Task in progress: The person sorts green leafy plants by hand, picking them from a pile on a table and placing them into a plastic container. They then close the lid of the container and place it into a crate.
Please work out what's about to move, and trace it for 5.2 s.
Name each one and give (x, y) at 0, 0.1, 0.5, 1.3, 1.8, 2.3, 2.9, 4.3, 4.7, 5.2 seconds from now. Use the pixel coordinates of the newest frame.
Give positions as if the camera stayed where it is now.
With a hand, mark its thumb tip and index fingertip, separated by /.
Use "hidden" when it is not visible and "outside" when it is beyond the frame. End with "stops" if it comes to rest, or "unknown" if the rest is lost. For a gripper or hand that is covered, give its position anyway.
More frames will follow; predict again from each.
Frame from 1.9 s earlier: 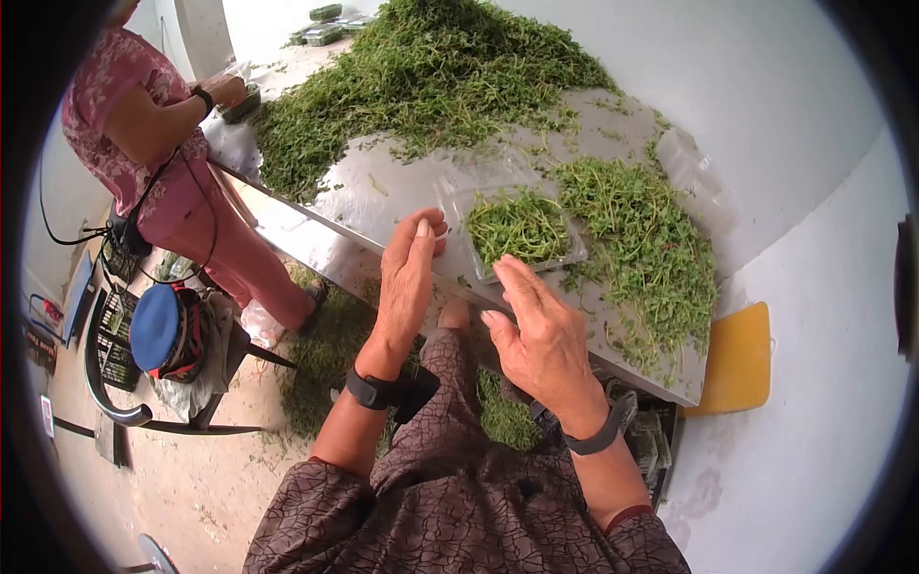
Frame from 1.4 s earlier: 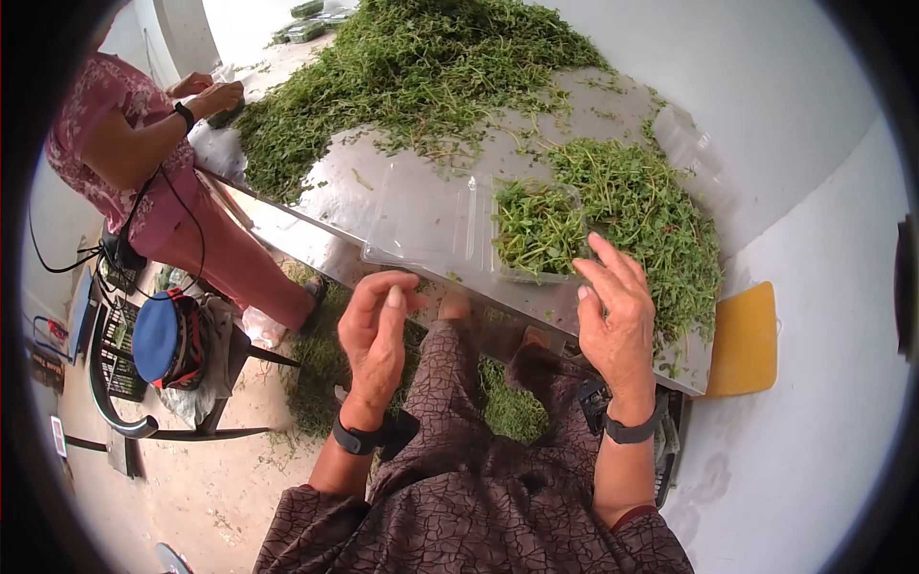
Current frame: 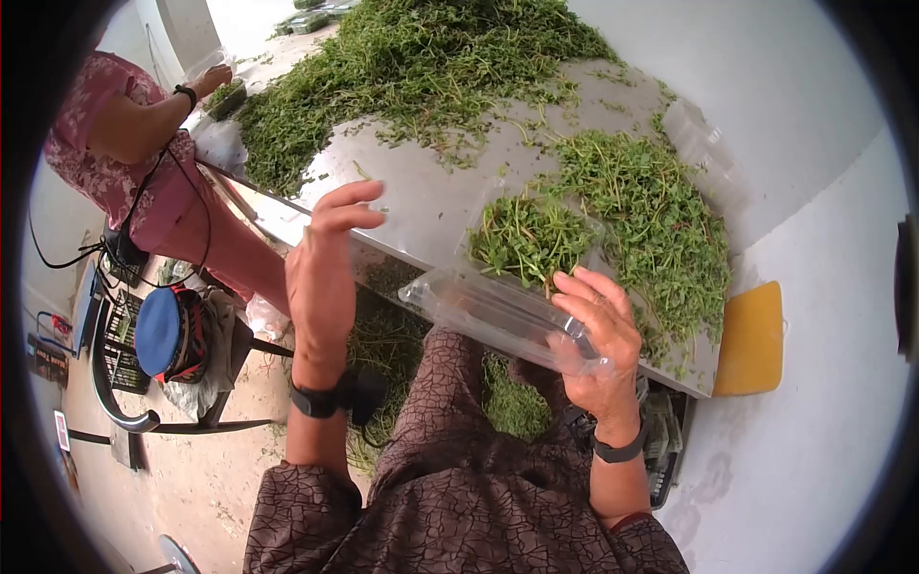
clear plastic clamshell container: (524, 265) (524, 264) (534, 263) (533, 263) (540, 253) (535, 238) (534, 265) (514, 428) (504, 459) (498, 471)
left hand: (308, 230)/(375, 211) (343, 197)/(433, 211) (481, 219)/(506, 249) (488, 217)/(507, 230) (398, 191)/(479, 207) (479, 195)/(484, 189) (469, 216)/(482, 187) (462, 372)/(470, 368) (451, 413)/(475, 406) (476, 427)/(486, 426)
right hand: (549, 335)/(556, 301) (549, 334)/(557, 301) (555, 331)/(564, 304) (555, 333)/(566, 305) (565, 327)/(577, 283) (594, 272)/(606, 238) (600, 250)/(591, 245) (580, 389)/(573, 388) (568, 421)/(570, 422) (561, 435)/(564, 424)

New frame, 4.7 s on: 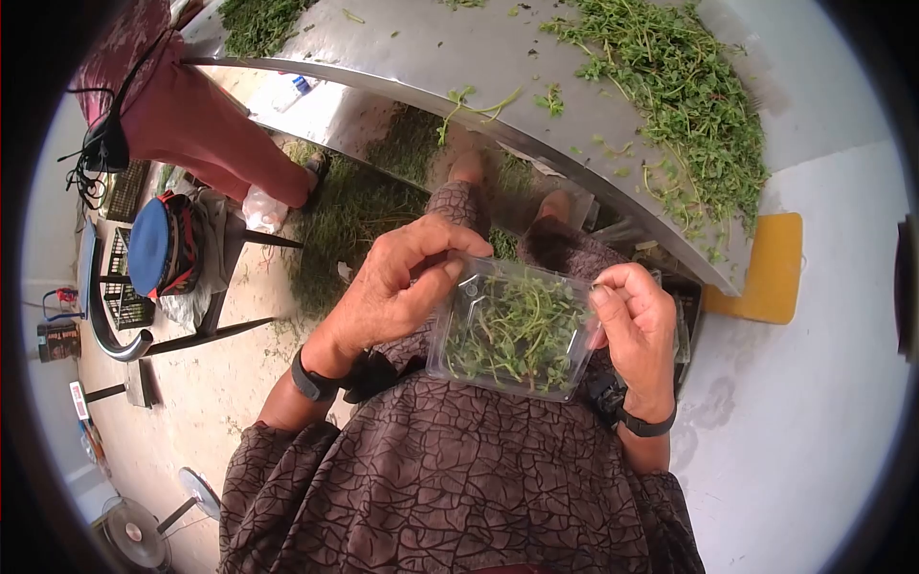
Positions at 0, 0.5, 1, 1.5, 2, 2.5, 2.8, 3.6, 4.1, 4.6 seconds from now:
clear plastic clamshell container: (513, 329) (505, 345) (504, 347) (508, 348) (510, 346) (508, 346) (516, 325) (534, 331) (535, 324) (525, 341)
left hand: (448, 267)/(479, 259) (478, 283)/(491, 285) (480, 283)/(494, 286) (486, 283)/(494, 285) (493, 280)/(506, 281) (488, 274)/(470, 284) (504, 240)/(476, 266) (507, 243)/(474, 255) (483, 257)/(463, 257) (469, 302)/(455, 290)
right hand: (593, 287)/(594, 291) (583, 306)/(586, 293) (586, 305)/(588, 294) (592, 323)/(596, 315) (601, 315)/(599, 312) (594, 306)/(587, 296) (596, 287)/(583, 297) (631, 293)/(627, 314) (629, 318)/(625, 319) (613, 340)/(615, 337)

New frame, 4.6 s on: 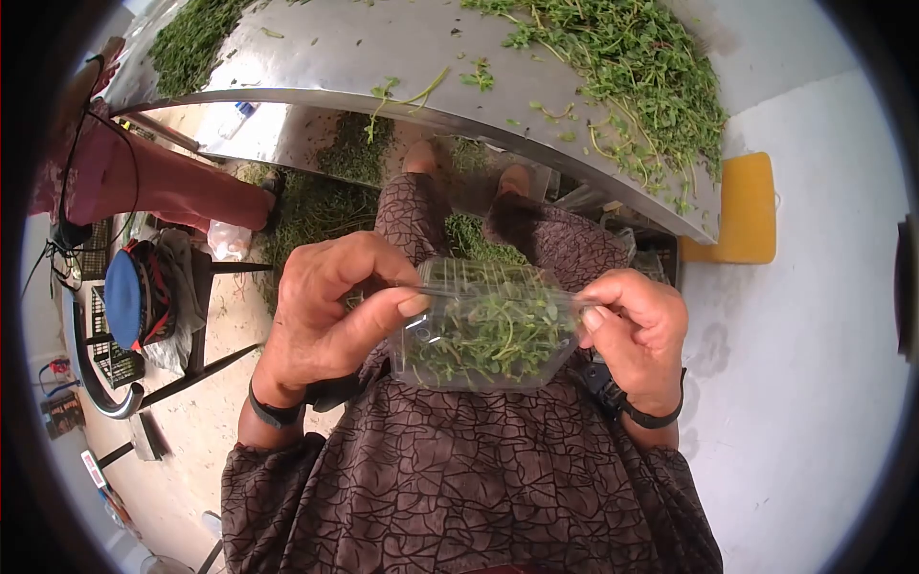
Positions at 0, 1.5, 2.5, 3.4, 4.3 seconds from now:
clear plastic clamshell container: (485, 330) (495, 321) (659, 324) (620, 348) (620, 325)
left hand: (416, 301)/(401, 291) (437, 266)/(426, 270) (436, 214)/(436, 219) (436, 216)/(436, 216) (442, 219)/(440, 218)
right hand: (582, 312)/(583, 309) (565, 293)/(573, 300) (690, 348)/(681, 357) (635, 364)/(630, 367) (604, 343)/(597, 345)

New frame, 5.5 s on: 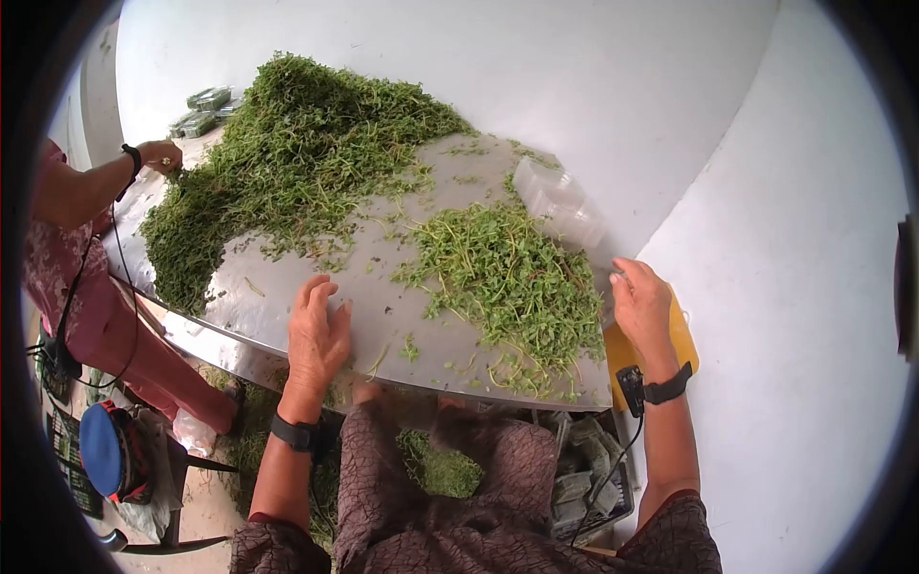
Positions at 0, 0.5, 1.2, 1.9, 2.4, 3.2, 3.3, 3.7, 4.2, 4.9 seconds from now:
clear plastic clamshell container: hidden (548, 188) (539, 186) (537, 187) (538, 188) (426, 183) (392, 218) (360, 268) (367, 270) (347, 264)
left hand: (339, 309)/(332, 289) (343, 314)/(333, 300) (341, 314)/(334, 307) (340, 312)/(335, 308) (340, 311)/(335, 307) (337, 309)/(309, 266) (337, 313)/(298, 263) (339, 321)/(344, 280) (343, 316)/(357, 284) (328, 307)/(329, 287)
right hand: (616, 278)/(617, 264) (564, 214)/(565, 205) (558, 207)/(562, 210) (566, 208)/(567, 210) (562, 204)/(568, 202) (492, 220)/(497, 210) (455, 256)/(458, 241) (436, 315)/(425, 283) (513, 333)/(512, 293) (555, 372)/(562, 356)

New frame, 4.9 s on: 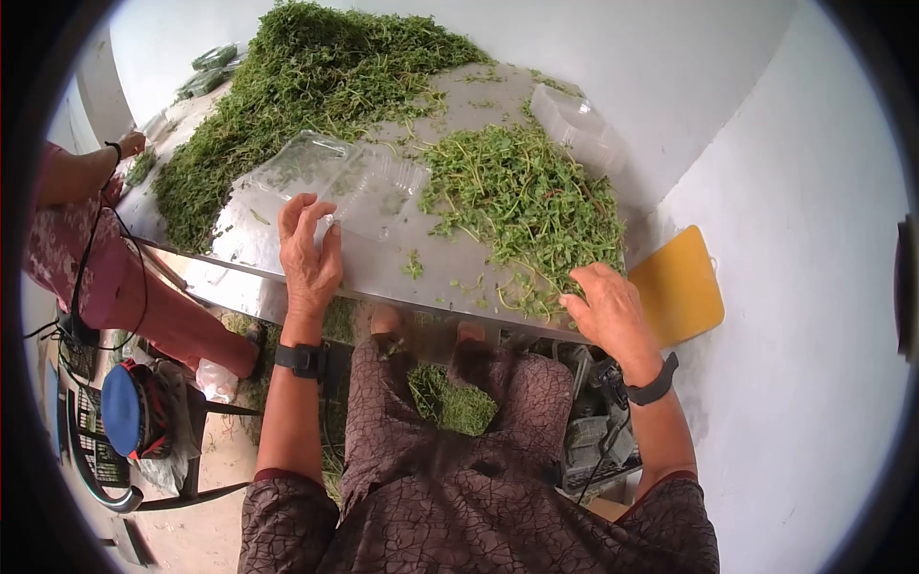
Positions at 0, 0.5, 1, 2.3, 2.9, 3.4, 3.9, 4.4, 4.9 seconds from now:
clear plastic clamshell container: (349, 184) (344, 187) (350, 186) (355, 191) (374, 203) stops
small bunch of leafy greens: hidden hidden (499, 171) (414, 196) (382, 220) stops
left hand: (330, 228)/(329, 207) (333, 235)/(334, 216) (337, 242)/(334, 221) (339, 247)/(340, 225) (325, 243)/(335, 228) (334, 232)/(326, 213) (316, 239)/(318, 220) (451, 271)/(466, 253) (396, 299)/(403, 273)
right hand: (571, 298)/(579, 282) (558, 199)/(568, 187) (480, 176)/(499, 146) (441, 161)/(444, 178) (454, 262)/(457, 234) (451, 274)/(455, 247) (455, 271)/(456, 254) (460, 273)/(458, 258) (480, 251)/(469, 243)

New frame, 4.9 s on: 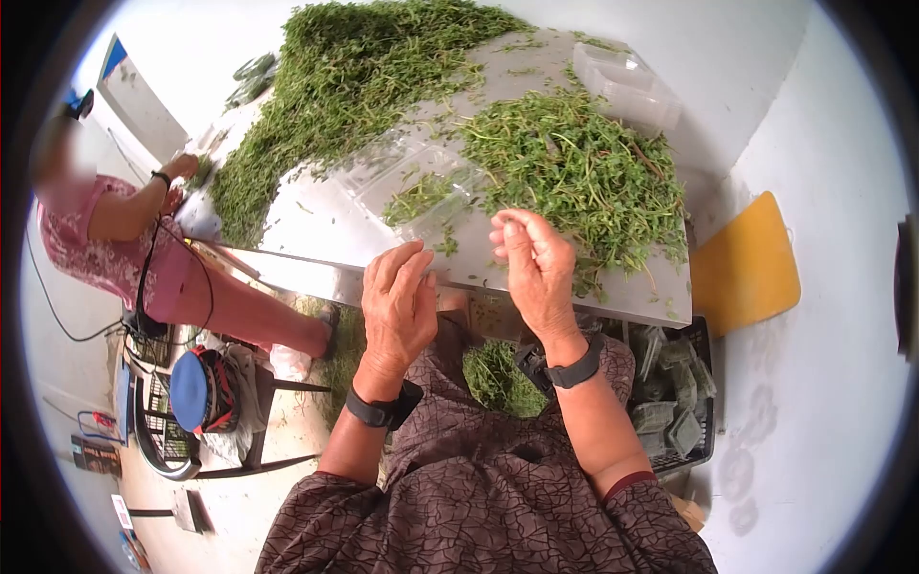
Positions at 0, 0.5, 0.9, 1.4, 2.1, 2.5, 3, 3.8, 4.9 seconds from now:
leafy green sprig: hidden hidden hidden (616, 168) (585, 77) (449, 137) (428, 207) stops
long-stemmed green sprig: hidden hidden hidden hidden hidden hidden hidden (556, 108) (439, 181)
left hand: (428, 277)/(430, 251) (459, 273)/(466, 248) (467, 248)/(477, 228) (470, 249)/(474, 239) (476, 254)/(475, 241) stops
right hand: (508, 223)/(499, 215) (525, 218)/(510, 212) (590, 188)/(598, 186) (615, 177)/(623, 180) (570, 69)/(568, 72) (426, 82)/(424, 85) (549, 148)/(563, 147) (579, 107)/(571, 112) (563, 141)/(562, 136)

